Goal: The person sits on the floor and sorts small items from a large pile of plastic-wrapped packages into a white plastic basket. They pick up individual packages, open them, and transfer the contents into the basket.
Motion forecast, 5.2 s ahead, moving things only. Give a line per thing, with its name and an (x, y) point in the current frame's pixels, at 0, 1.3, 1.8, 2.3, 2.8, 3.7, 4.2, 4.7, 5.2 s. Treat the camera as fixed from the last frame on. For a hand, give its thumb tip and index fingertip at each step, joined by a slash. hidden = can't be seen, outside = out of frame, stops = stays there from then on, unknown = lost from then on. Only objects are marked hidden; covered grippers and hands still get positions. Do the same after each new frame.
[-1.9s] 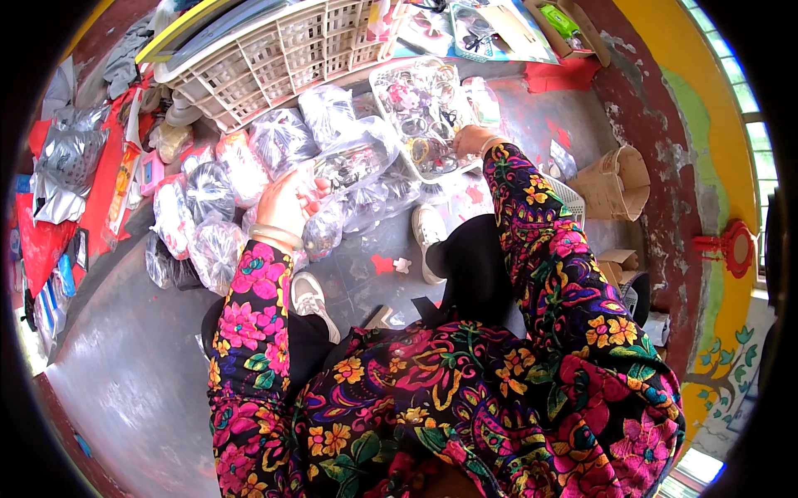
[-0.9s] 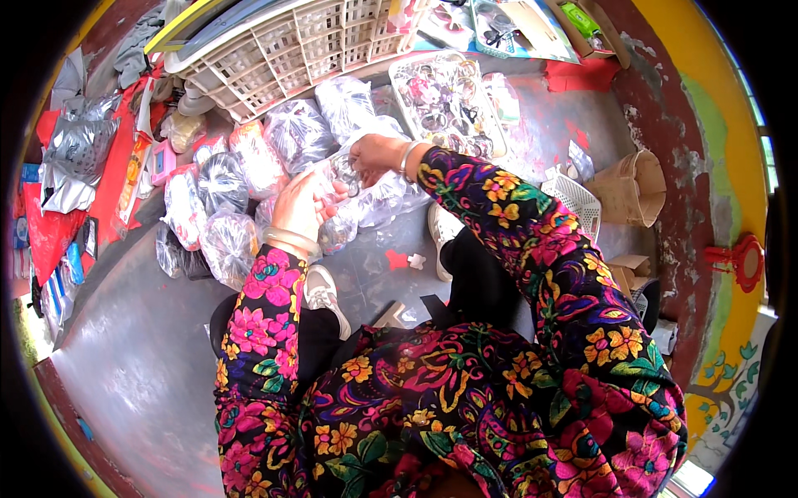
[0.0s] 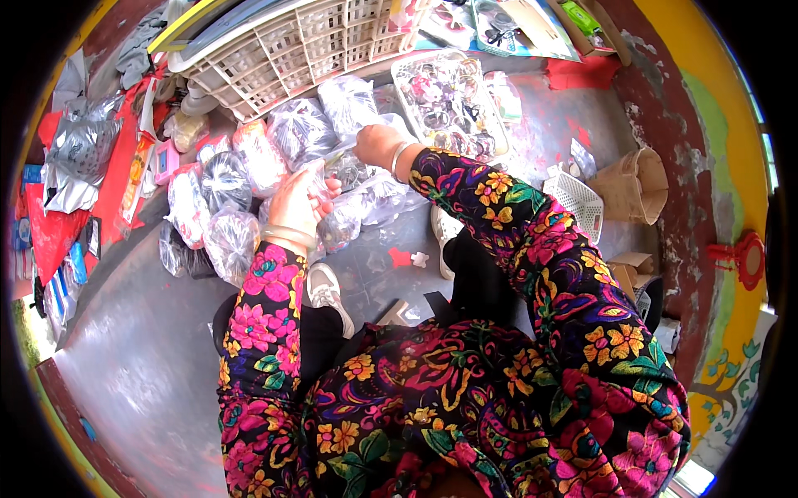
clear plastic bag: (354, 167) (340, 171) (346, 168) (355, 169) (331, 178) (333, 163) (358, 159) (363, 161) (368, 158)
left hand: (311, 167)/(322, 165) (313, 167)/(324, 167) (311, 166)/(322, 165) (304, 166)/(315, 167) (274, 173)/(284, 169) (271, 157)/(286, 153) (309, 165)/(314, 168) (311, 153)/(324, 154) (310, 155)/(323, 156)
right hand: (353, 154)/(365, 155) (343, 179)/(352, 174) (343, 168)/(345, 175) (402, 128)/(405, 125) (373, 124)/(365, 121) (374, 102)/(363, 95) (398, 124)/(387, 102) (464, 105)/(460, 103) (466, 98)/(469, 107)

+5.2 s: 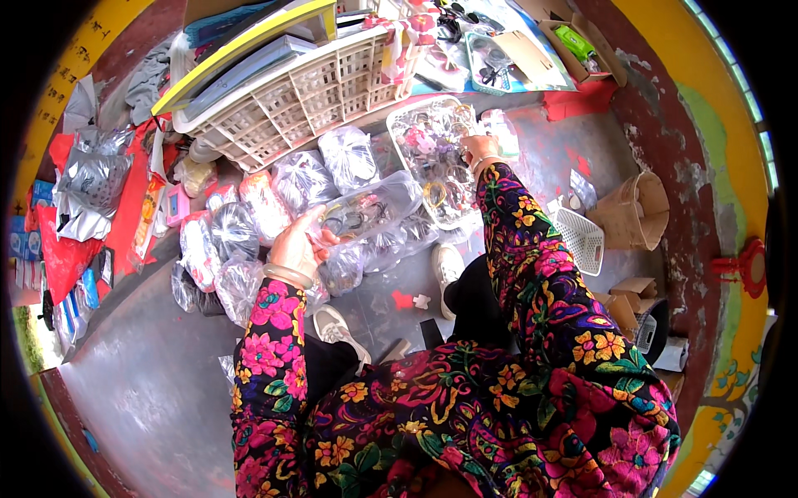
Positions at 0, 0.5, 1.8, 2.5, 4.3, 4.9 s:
right hand: (463, 142)/(466, 151) (475, 140)/(475, 141) (381, 214)/(390, 214) (384, 214)/(378, 211) (380, 206)/(378, 206) (395, 201)/(395, 200)

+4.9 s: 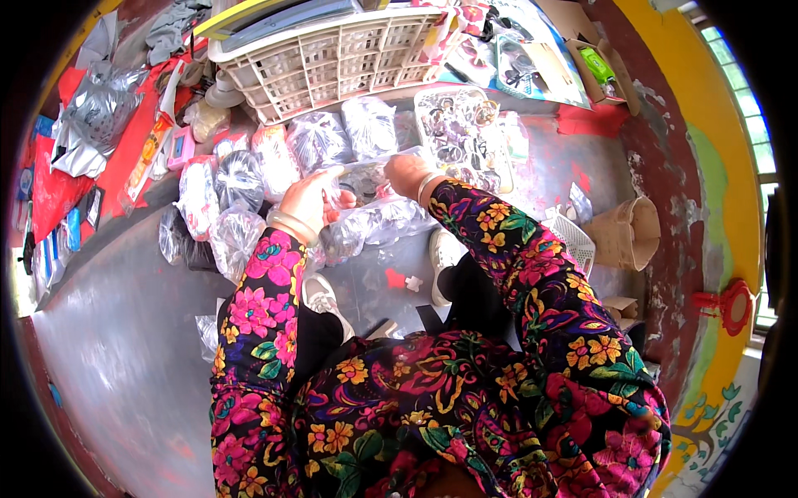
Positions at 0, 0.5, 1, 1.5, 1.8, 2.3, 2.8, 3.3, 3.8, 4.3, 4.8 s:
thin dark hair tie: hidden hidden hidden (471, 140) (406, 181) (382, 194) (368, 185) hidden hidden hidden hidden
right hand: (395, 175)/(394, 175) (457, 138)/(453, 129) (455, 142)/(455, 140) (474, 129)/(473, 134) (425, 167)/(423, 173) (392, 186)/(386, 191) (393, 193)/(381, 186) (391, 190)/(397, 168) (387, 194)/(383, 189) (455, 144)/(451, 141) (461, 142)/(465, 132)

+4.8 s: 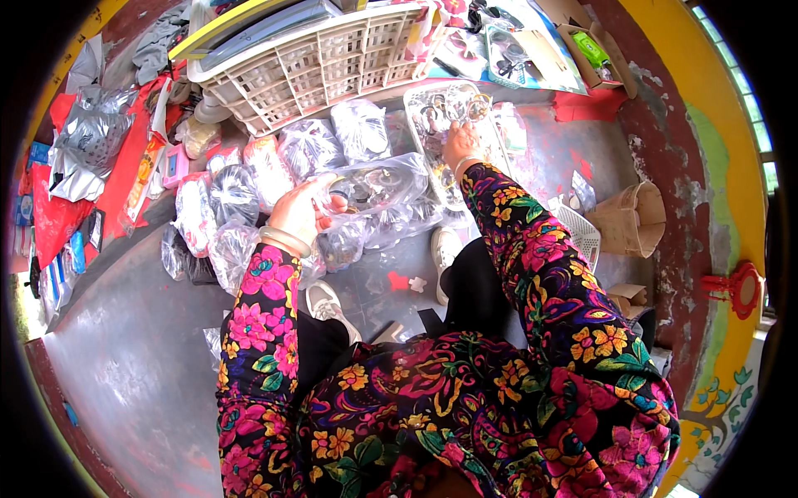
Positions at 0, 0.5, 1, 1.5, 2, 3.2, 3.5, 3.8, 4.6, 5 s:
small decorated hair tie: hidden (461, 112) (341, 180) (337, 179) hidden hidden hidden hidden hidden hidden
hair tie with beige ornament: hidden hidden hidden hidden hidden (392, 136) (345, 183) hidden hidden hidden
left hand: (320, 179)/(335, 179) (315, 178)/(330, 176) (315, 179)/(328, 178) (317, 178)/(330, 178) (310, 183)/(327, 182) (310, 191)/(321, 189) (315, 195)/(328, 193) (315, 192)/(328, 190) (322, 184)/(332, 184) (321, 182)/(332, 181)
right hand: (452, 136)/(456, 126) (462, 112)/(462, 109) (356, 192)/(353, 186) (354, 197)/(352, 187) (486, 113)/(488, 113) (415, 134)/(413, 132) (359, 195)/(354, 192) (353, 199)/(347, 196) (368, 196)/(350, 195) (451, 162)/(447, 156)

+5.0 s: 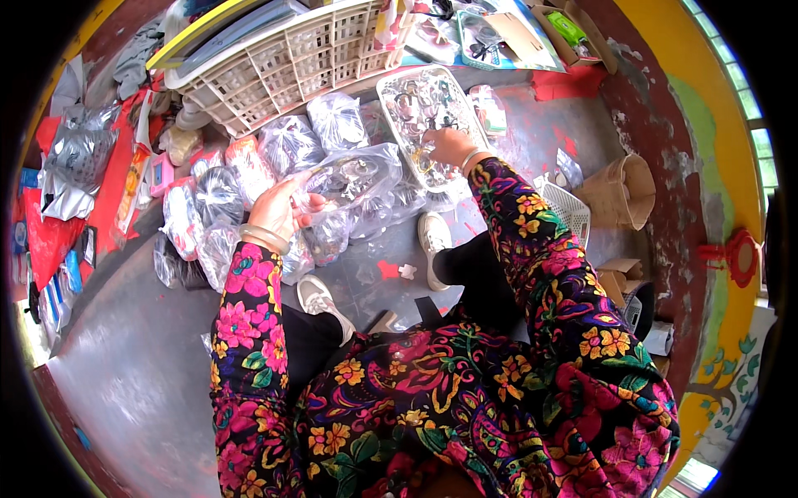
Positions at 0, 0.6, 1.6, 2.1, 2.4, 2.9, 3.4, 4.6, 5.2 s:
hair tie with yellow ornament: hidden hidden (371, 140) (358, 168) (352, 172) hidden hidden hidden hidden
thin brown hair tie: hidden hidden hidden hidden hidden hidden hidden (381, 139) (353, 175)
right hand: (433, 147)/(428, 140) (426, 147)/(428, 145) (394, 136)/(390, 133) (376, 164)/(374, 162) (365, 174)/(359, 170) (369, 171)/(368, 168) (474, 139)/(471, 140) (398, 137)/(397, 133) (360, 181)/(361, 177)

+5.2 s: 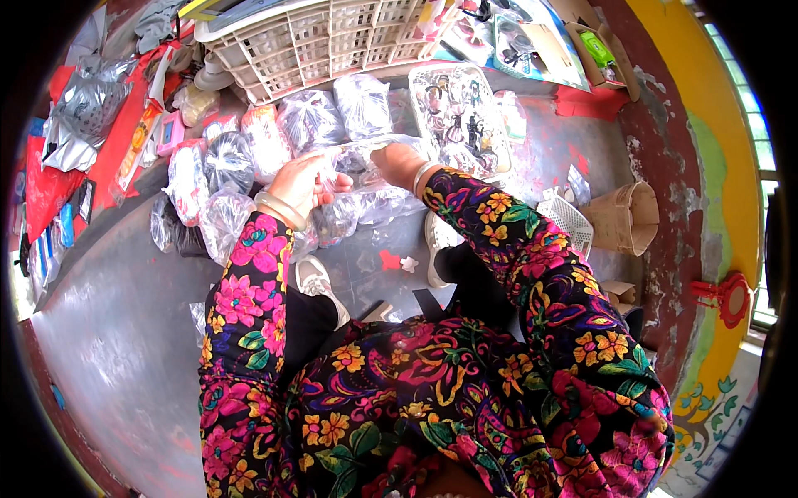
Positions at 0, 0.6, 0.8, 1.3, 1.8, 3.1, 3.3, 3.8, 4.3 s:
hair tie with pink ornament: hidden hidden hidden hidden (439, 134) (386, 152) hidden hidden hidden
right hand: (379, 167)/(380, 163) (460, 132)/(460, 130) (469, 159)/(471, 152) (470, 144)/(470, 142) (445, 125)/(443, 123) (399, 158)/(396, 152) (416, 124)/(412, 126) (474, 155)/(471, 146) (468, 160)/(471, 154)

